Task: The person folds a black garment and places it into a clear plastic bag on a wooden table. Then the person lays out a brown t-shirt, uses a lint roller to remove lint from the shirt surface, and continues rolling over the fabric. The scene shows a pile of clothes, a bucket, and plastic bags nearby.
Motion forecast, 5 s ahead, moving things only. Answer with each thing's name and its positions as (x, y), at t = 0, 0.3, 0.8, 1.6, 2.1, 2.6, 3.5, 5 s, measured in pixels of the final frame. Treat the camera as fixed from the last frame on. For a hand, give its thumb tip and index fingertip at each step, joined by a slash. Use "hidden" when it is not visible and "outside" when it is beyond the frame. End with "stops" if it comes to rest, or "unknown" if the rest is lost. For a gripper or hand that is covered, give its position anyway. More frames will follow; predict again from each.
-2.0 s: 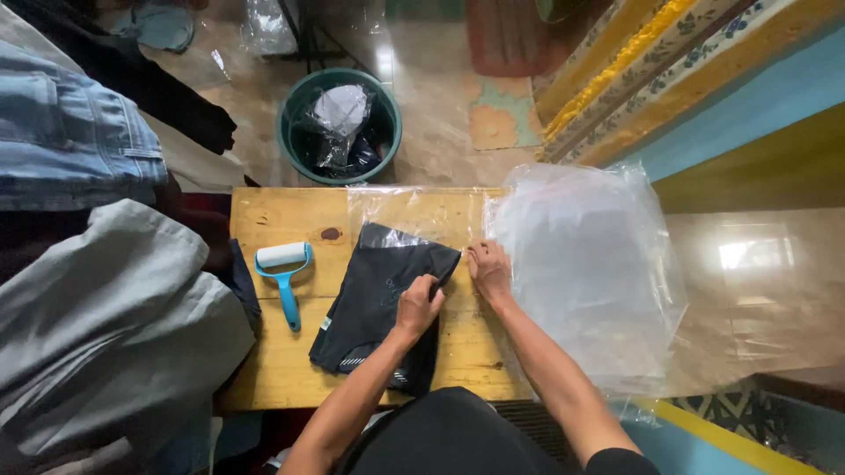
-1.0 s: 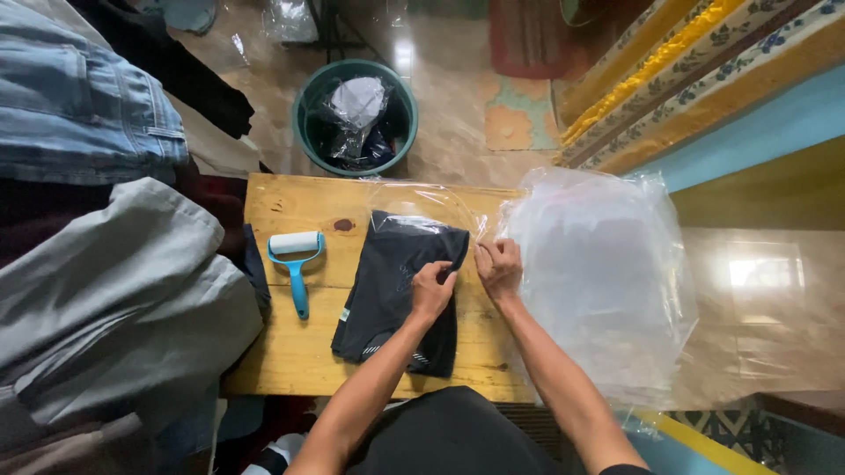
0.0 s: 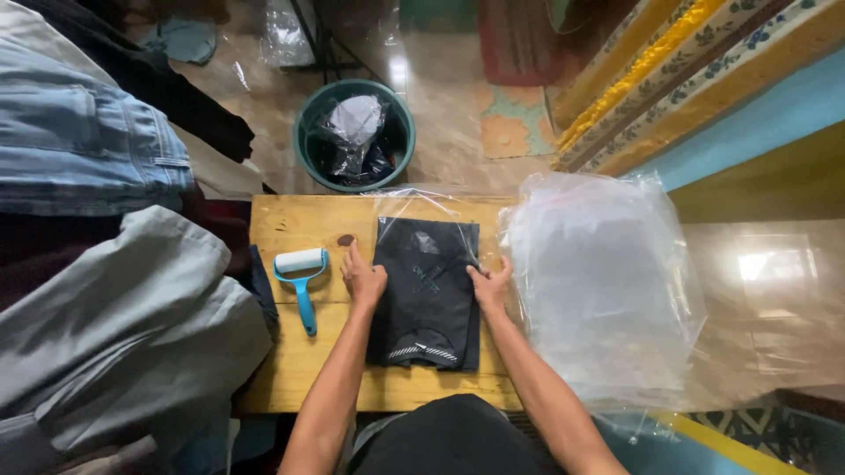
folded black t-shirt: (424, 293) (424, 293) (424, 309) (426, 327) (429, 295) (423, 274) (419, 265) (418, 264)
clear plastic bag: (428, 227) (428, 230) (427, 240) (421, 264) (427, 253) (425, 246) stops
left hand: (374, 270)/(356, 239) (386, 264)/(377, 251) (385, 281)/(372, 276) (394, 318)/(378, 317) (395, 309)/(378, 297) (379, 281)/(373, 287) (386, 312)/(376, 304) (379, 309)/(365, 301)
right hand: (468, 268)/(502, 257) (460, 264)/(469, 268) (467, 274)/(477, 272) (462, 322)/(479, 307) (469, 293)/(482, 289) (468, 278)/(474, 284) (467, 299)/(472, 295) (453, 309)/(464, 302)

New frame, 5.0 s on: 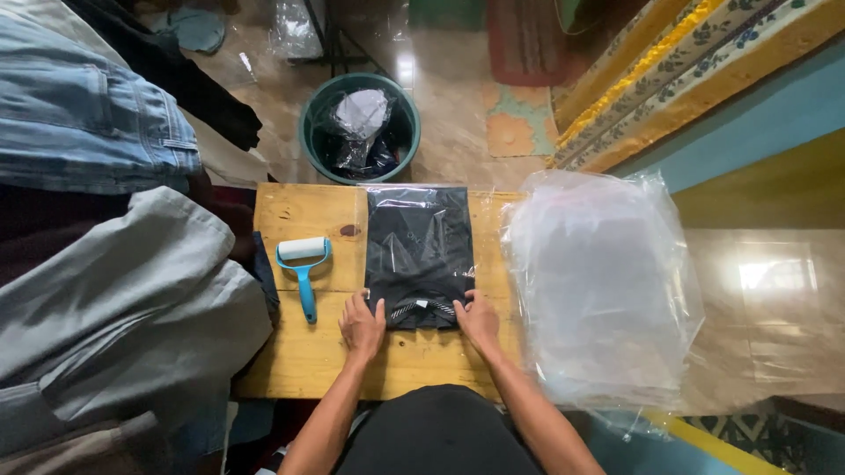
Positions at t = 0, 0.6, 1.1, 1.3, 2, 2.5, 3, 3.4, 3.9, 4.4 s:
folded black t-shirt: (420, 259) (422, 264) (423, 265) (423, 267) (419, 273) (421, 294) (424, 307) (422, 311) (421, 295) (413, 260)
clear plastic bag: (424, 237) (423, 240) (425, 240) (424, 242) (420, 249) (423, 262) (426, 272) (423, 278) (422, 267) (416, 245)
left hand: (380, 301)/(367, 293) (383, 318)/(371, 310) (359, 292)/(334, 266) (369, 295)/(352, 257) (377, 293)/(372, 298) (385, 321)/(375, 314) (379, 334)/(371, 337) (375, 337)/(370, 345) (384, 334)/(369, 328) (384, 318)/(365, 309)
right hand: (453, 304)/(464, 297) (467, 312)/(475, 300) (484, 275)/(504, 262) (465, 286)/(485, 250) (462, 296)/(471, 285) (465, 318)/(477, 314) (473, 334)/(479, 337) (462, 344)/(474, 335) (463, 330)/(472, 332) (456, 314)/(464, 307)

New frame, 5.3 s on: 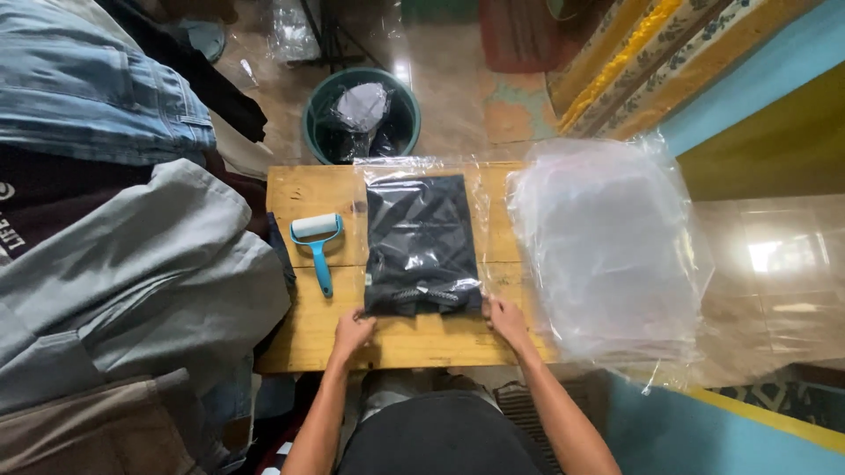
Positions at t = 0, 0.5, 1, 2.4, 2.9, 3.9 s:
folded black t-shirt: (421, 245) (421, 245) (426, 247) (421, 242) (421, 242) (422, 222)
left hand: (384, 321)/(373, 312) (404, 283)/(389, 256) (408, 210)/(392, 184) (383, 298)/(367, 287) (393, 276)/(385, 276) (368, 267)/(359, 280)
right hand: (484, 301)/(481, 306) (444, 266)/(451, 238) (426, 203)/(434, 175) (466, 297)/(477, 276) (458, 272)/(470, 276) (484, 269)/(486, 275)

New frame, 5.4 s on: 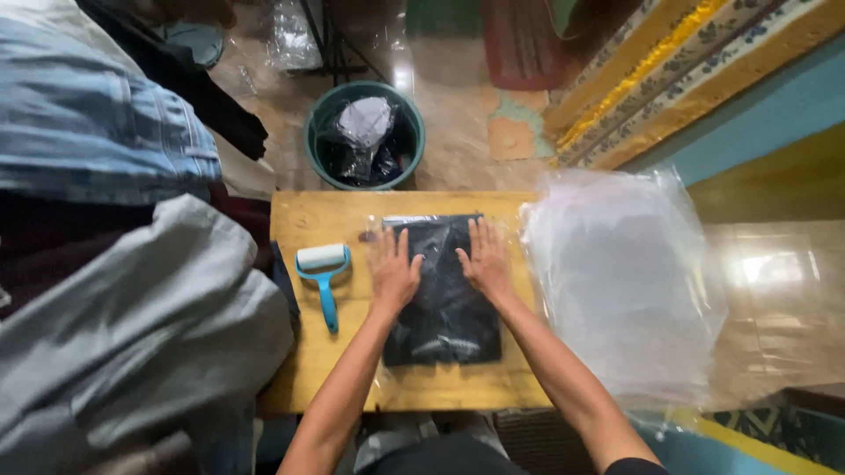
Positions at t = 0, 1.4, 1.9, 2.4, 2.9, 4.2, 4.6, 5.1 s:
folded black t-shirt: (438, 290) (439, 290) (442, 289) (444, 291) (443, 294) (433, 247) (435, 250) (437, 270)
clear plastic bag: (440, 294) (440, 294) (445, 291) (446, 294) (444, 297) (435, 254) (436, 255) (440, 275)
left hand: (420, 257)/(404, 231) (410, 235)/(386, 214) (451, 314)/(431, 280) (447, 318)/(426, 284) (396, 332)/(368, 314) (375, 314)/(373, 313) (377, 321)/(374, 321) (371, 347)/(370, 349)
right hand: (457, 248)/(470, 220) (454, 235)/(467, 211) (461, 323)/(467, 291) (462, 327)/(466, 294) (484, 338)/(510, 336) (502, 307)/(507, 301) (512, 313)/(510, 306) (512, 342)/(512, 346)

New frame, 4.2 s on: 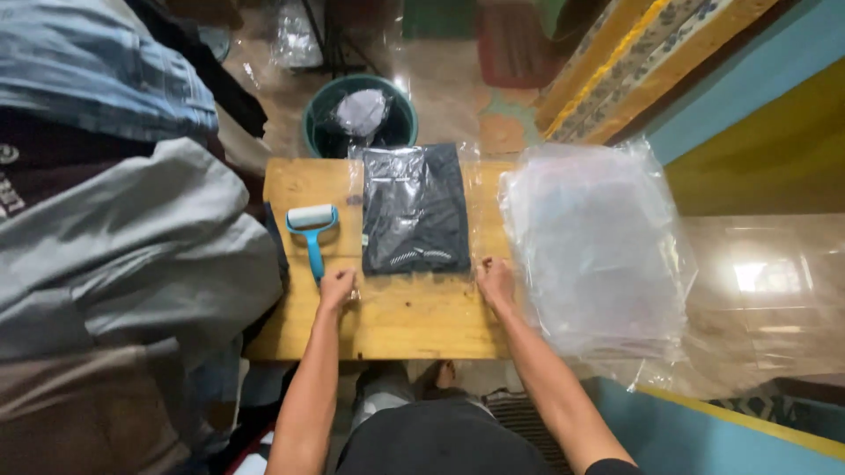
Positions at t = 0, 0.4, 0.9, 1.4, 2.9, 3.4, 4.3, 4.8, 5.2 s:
folded black t-shirt: (415, 210) (416, 211) (418, 231) (419, 256) (424, 201) (429, 255) (434, 241) (426, 243) (427, 245)
clear plastic bag: (416, 216) (417, 217) (421, 236) (420, 258) (424, 195) (430, 249) (434, 236) (429, 241) (428, 242)
left hand: (359, 272)/(358, 273) (360, 278)/(358, 280) (354, 301)/(354, 305) (354, 280)/(344, 285) (380, 259)/(380, 256) (388, 305)/(385, 302) (413, 226)/(404, 206) (422, 244)/(408, 220) (421, 239)/(404, 216)
right hand: (479, 266)/(485, 262) (489, 272)/(488, 267) (488, 298)/(488, 303) (488, 276)/(494, 275) (468, 254)/(470, 260) (489, 300)/(472, 287) (462, 227)/(462, 211) (452, 244)/(465, 215) (436, 240)/(449, 212)

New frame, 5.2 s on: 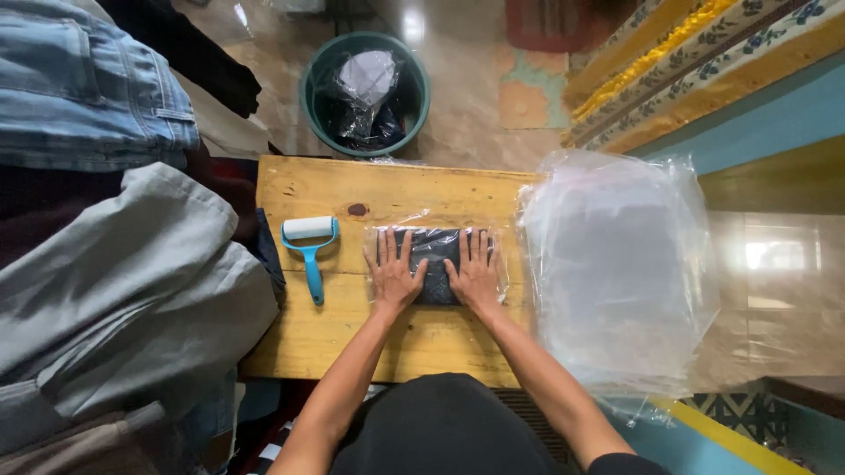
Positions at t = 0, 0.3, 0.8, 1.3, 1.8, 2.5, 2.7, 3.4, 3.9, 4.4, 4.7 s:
left hand: (427, 260)/(409, 232) (425, 260)/(409, 231) (413, 288)/(403, 255) (376, 287)/(367, 285) (377, 279)/(366, 262) (504, 225)/(498, 223) (510, 226)/(503, 222) (452, 270)/(443, 245) (470, 253)/(463, 227) (460, 254)/(450, 228) (453, 261)/(445, 235)
right hand: (444, 260)/(460, 230) (443, 260)/(459, 230) (491, 269)/(500, 251) (505, 296)/(504, 289) (498, 297)/(501, 286) (503, 299)/(500, 289) (502, 307)/(501, 298) (505, 301)/(505, 299) (503, 298)/(505, 297) (503, 283)/(492, 277) (485, 267)/(491, 252)

